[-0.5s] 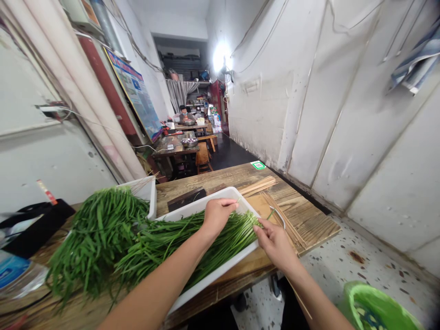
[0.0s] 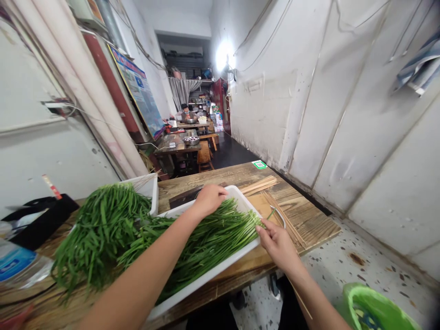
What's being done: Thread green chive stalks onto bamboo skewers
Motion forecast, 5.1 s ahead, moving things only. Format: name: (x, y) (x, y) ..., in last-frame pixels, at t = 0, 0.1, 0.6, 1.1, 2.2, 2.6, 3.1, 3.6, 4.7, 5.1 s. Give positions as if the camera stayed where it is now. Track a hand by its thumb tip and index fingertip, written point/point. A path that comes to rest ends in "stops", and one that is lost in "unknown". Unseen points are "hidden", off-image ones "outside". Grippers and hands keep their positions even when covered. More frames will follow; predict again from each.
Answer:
left hand: (227, 199)/(231, 199) (228, 200)/(229, 202) (231, 204)/(231, 206) (239, 204)/(241, 201) (239, 204)/(241, 201) (239, 205)/(241, 201) (240, 210)/(246, 209) (233, 203)/(231, 204) (242, 205)/(243, 203) (241, 205)/(241, 202)

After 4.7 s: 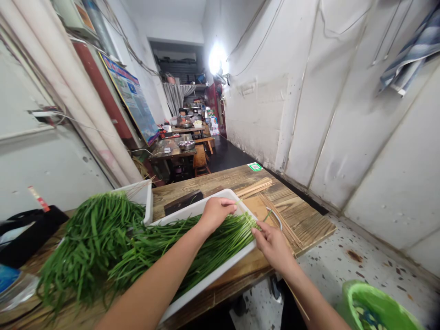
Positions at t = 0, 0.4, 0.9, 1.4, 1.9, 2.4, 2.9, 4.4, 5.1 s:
left hand: (237, 208)/(238, 206) (236, 208)/(237, 205) (236, 208)/(236, 204) (236, 207)/(236, 204) (227, 208)/(230, 207) (228, 207)/(232, 208) (237, 208)/(240, 206) stops

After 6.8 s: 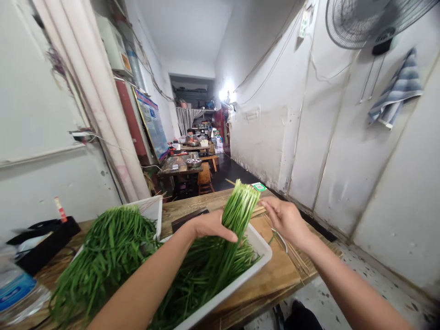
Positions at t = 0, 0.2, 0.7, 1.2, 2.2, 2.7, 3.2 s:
bamboo skewer full of threaded chives: (236, 215) (243, 199) (245, 145) (222, 169) (206, 194) (205, 186) (207, 191)
left hand: (239, 245)/(247, 234) (234, 262)/(239, 261) (223, 280)/(229, 253) (205, 179)/(195, 159) (215, 204)/(218, 201) (201, 198)/(206, 186) (212, 202)/(215, 191)
right hand: (264, 203)/(257, 208) (275, 175)/(270, 179) (279, 136)/(280, 136) (249, 152)/(248, 152) (232, 176)/(229, 182) (235, 175)/(232, 181) (235, 175)/(233, 181)

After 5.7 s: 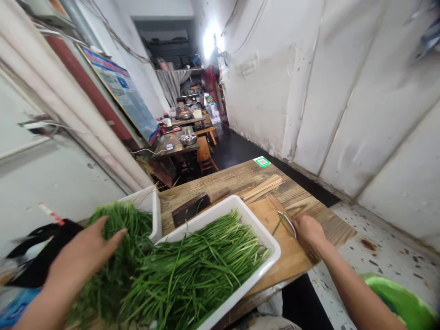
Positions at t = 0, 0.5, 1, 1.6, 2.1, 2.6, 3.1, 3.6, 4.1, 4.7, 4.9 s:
bamboo skewer full of threaded chives: (115, 234) (106, 240) stops
thin bamboo skewer: hidden (296, 219) (270, 230) (274, 225) (278, 233) (279, 231) (280, 235) (281, 236) (286, 241) (266, 240) (258, 239)
bunch of loose green chives: (198, 268) (198, 268) (198, 268) (198, 268) (198, 268) (214, 250) (218, 245) (220, 250) (214, 250) stops
left hand: (120, 225)/(108, 218) (186, 231)/(183, 237) (228, 243)/(233, 231) (222, 279)/(233, 234) (219, 293)/(228, 238) (213, 282)/(223, 246) (214, 238)/(217, 231) (220, 251)/(226, 225) (252, 222)/(253, 224) (242, 209)/(244, 214) (242, 209)/(244, 214)
right hand: (293, 220)/(295, 226) (301, 216)/(299, 219) (265, 234)/(268, 236) (276, 229)/(276, 230) (278, 235)/(279, 235) (279, 235)/(279, 235) (280, 238)/(280, 237) (281, 240)/(279, 232) (293, 250)/(283, 240) (267, 246)/(255, 238) (253, 237)/(248, 223)

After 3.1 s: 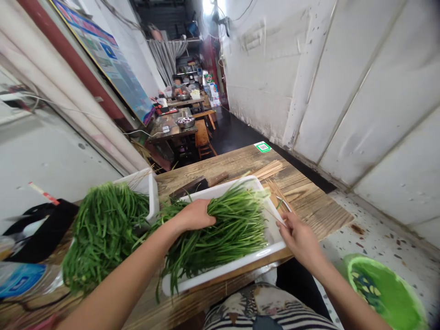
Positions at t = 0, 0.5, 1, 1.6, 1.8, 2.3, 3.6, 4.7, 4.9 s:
thin bamboo skewer: (279, 220) (280, 221) (285, 225) (265, 224) (257, 222) (256, 216) stops
bunch of loose green chives: (217, 227) (219, 232) (204, 230) stops
left hand: (213, 220)/(216, 214) (219, 233)/(224, 208) (252, 207)/(252, 209) (242, 193)/(244, 198) (242, 194)/(243, 198) (240, 192)/(241, 194) stops
right hand: (280, 223)/(279, 221) (281, 225)/(279, 217) (292, 234)/(282, 224) (266, 229)/(254, 221) (253, 220)/(247, 207) (252, 213)/(246, 199) stops

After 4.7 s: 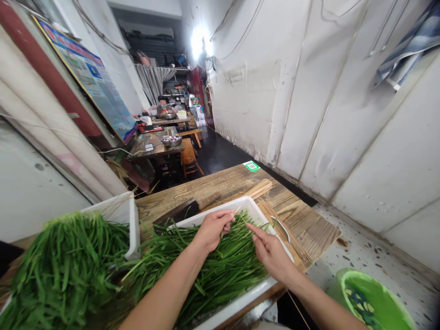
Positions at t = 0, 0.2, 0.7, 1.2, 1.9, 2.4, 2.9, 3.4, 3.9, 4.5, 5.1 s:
thin bamboo skewer: (257, 240) (257, 240) (257, 240) (256, 241) (256, 240) (256, 241) (255, 241) (259, 241) (275, 234) (270, 241) (268, 242)
left hand: (238, 214)/(238, 214) (238, 214)/(238, 214) (238, 215)/(238, 214) (237, 212)/(236, 217) (237, 212)/(236, 215) (237, 214)/(237, 216) (239, 215)/(238, 218) (249, 227)/(252, 230) (254, 230)/(255, 227) (249, 218)/(252, 218) (250, 215)/(253, 219)
right hand: (252, 235)/(243, 224) (252, 235)/(243, 224) (252, 236)/(243, 225) (251, 236)/(243, 225) (252, 237)/(242, 225) (252, 236)/(243, 226) (251, 236)/(247, 245) (254, 234)/(251, 244) (272, 236)/(267, 229) (264, 237)/(257, 239) (264, 240)/(257, 248)

